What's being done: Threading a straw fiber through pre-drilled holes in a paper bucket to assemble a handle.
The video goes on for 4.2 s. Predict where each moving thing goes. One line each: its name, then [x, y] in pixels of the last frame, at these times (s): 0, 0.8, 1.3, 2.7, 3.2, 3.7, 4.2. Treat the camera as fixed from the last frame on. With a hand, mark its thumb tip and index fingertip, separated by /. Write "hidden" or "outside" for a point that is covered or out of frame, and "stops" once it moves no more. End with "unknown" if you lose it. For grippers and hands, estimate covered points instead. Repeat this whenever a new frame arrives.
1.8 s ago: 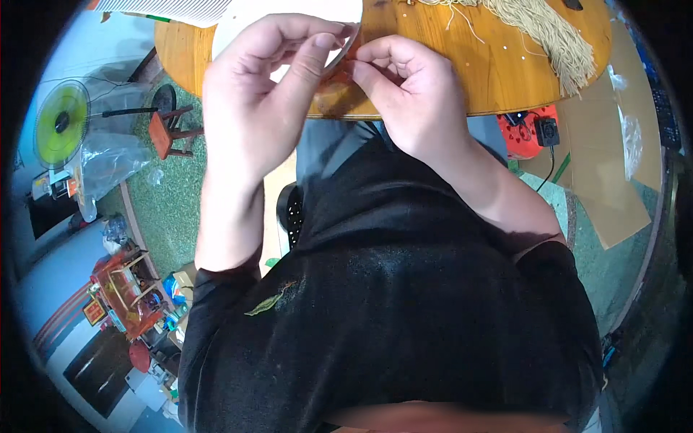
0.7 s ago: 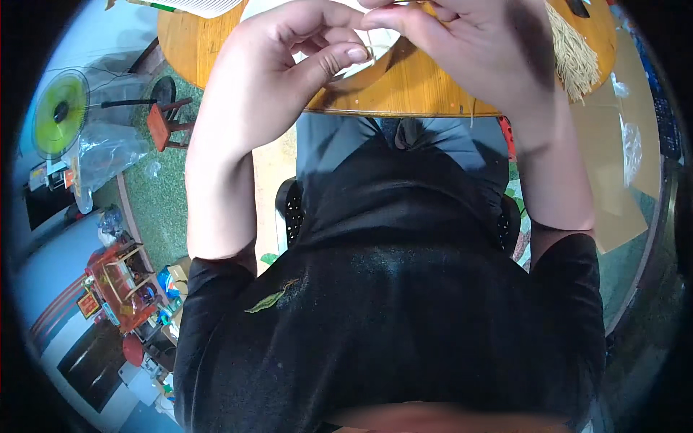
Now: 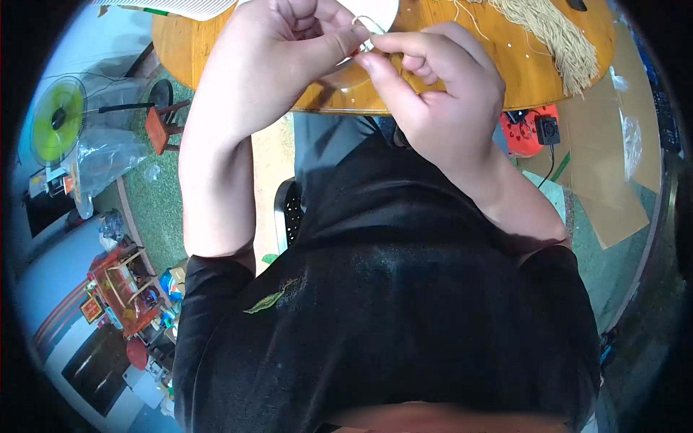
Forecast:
white and orange paper bucket: [366, 13] [340, 63] [308, 63] [306, 28] [319, 27] [357, 24] [360, 20]
tan straw fiber: [366, 32] [356, 27] [373, 44] [389, 49] [380, 44] [379, 58] [343, 67]
left hand: [353, 47]/[346, 48] [356, 37]/[354, 36] [368, 108]/[333, 74] [305, 93]/[334, 82] [324, 68]/[329, 53] [356, 41]/[352, 16] [358, 42]/[355, 15]
right hand: [366, 62]/[370, 52] [373, 43]/[385, 45] [389, 44]/[381, 52] [389, 32]/[392, 41] [383, 25]/[381, 21] [395, 58]/[397, 50] [354, 67]/[353, 62]

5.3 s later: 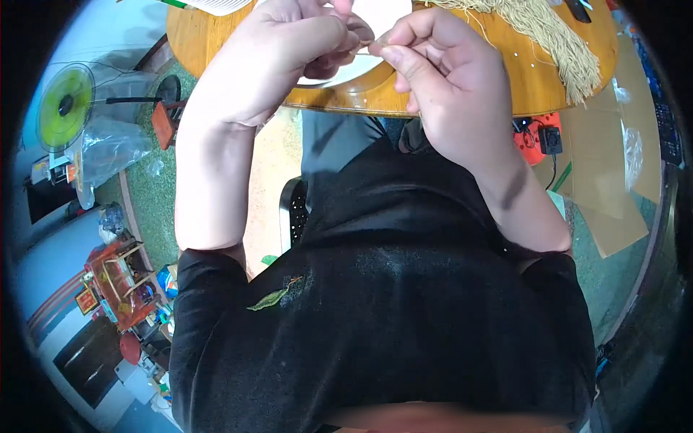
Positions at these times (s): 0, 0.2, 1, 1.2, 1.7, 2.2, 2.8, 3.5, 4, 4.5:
white and orange paper bucket: [363, 32] [369, 25] [358, 24] [353, 19] [352, 37] [364, 64] [345, 64] [332, 41] [346, 59] [373, 73]
tan straw fiber: [366, 45] [368, 41] [362, 45] [365, 61] [366, 45] [436, 14] [485, 12] [399, 29] [401, 41] [446, 25]
left hand: [334, 43]/[323, 18] [345, 40]/[352, 11] [344, 22]/outside outside outside [429, 3]/outside outside outside [501, 4]/outside [436, 42]/[432, 18]
right hand: [393, 54]/[389, 54] [395, 54]/[388, 54] [389, 62]/[383, 58] [382, 61]/[378, 58] [378, 53]/[374, 53] [395, 49]/[386, 44] [399, 45]/[393, 36] [404, 43]/[393, 36] [419, 44]/[400, 32] [454, 26]/[430, 25]

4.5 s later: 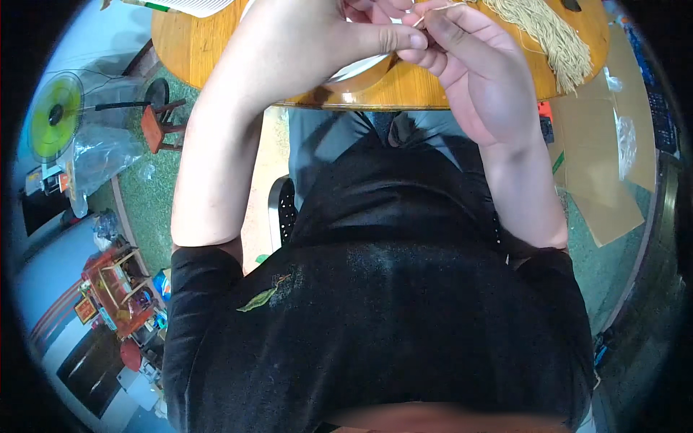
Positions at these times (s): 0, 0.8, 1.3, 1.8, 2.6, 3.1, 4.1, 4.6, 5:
white and orange paper bucket: [352, 67] [250, 25] [250, 23] [246, 27] [248, 27] [250, 32] [355, 47] [346, 16] [354, 24]
tan straw fiber: [427, 14] [424, 11] [419, 12] [409, 12] [411, 24] [432, 25] [430, 58] [442, 75] [446, 102]
left hand: [416, 32]/[411, 8] [401, 18]/[387, 29] [405, 25]/[401, 26] [400, 19]/[395, 18] [396, 22]/[389, 36] [401, 27]/[389, 38] [409, 43]/[411, 49] [371, 63]/[375, 47] [407, 115]/[425, 76]
right hand: [436, 16]/[411, 15] [437, 20]/[415, 9] [425, 10]/[409, 8] [450, 33]/[424, 8] [426, 15]/[413, 17] [435, 50]/[453, 26] [424, 51]/[435, 50] [446, 85]/[454, 78] [423, 115]/[431, 105]

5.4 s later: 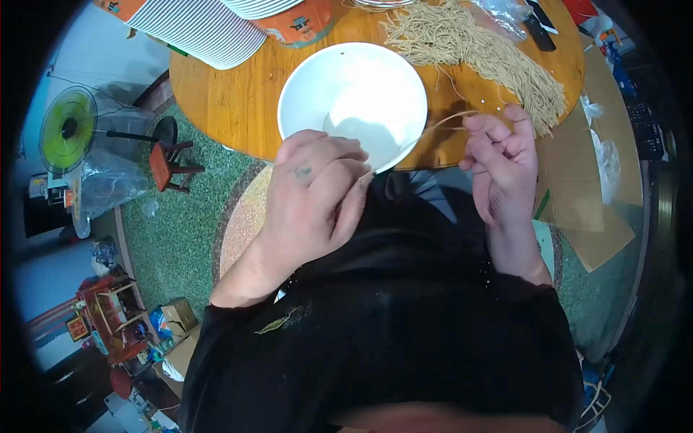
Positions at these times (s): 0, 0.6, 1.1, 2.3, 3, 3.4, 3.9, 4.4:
white and orange paper bucket: [353, 108] [349, 107] [314, 101] [288, 95] [288, 95] [288, 95] [296, 90] [305, 92]
tan straw fiber: [428, 130] [376, 187] [414, 152] [375, 74] [370, 107] [366, 108] [358, 109] [352, 119]
left hand: [368, 180]/[367, 172] [347, 178]/[344, 174] [256, 140]/[254, 126] [362, 157]/[351, 119] [334, 175]/[344, 152] [340, 153]/[331, 128] [315, 138]/[332, 104] [343, 139]/[343, 113]
right hand: [469, 145]/[494, 102] [383, 229]/[381, 225] [472, 176]/[454, 182] [436, 65]/[394, 96] [358, 169]/[356, 145] [370, 139]/[374, 138] [366, 126]/[375, 124] [358, 131]/[367, 129]

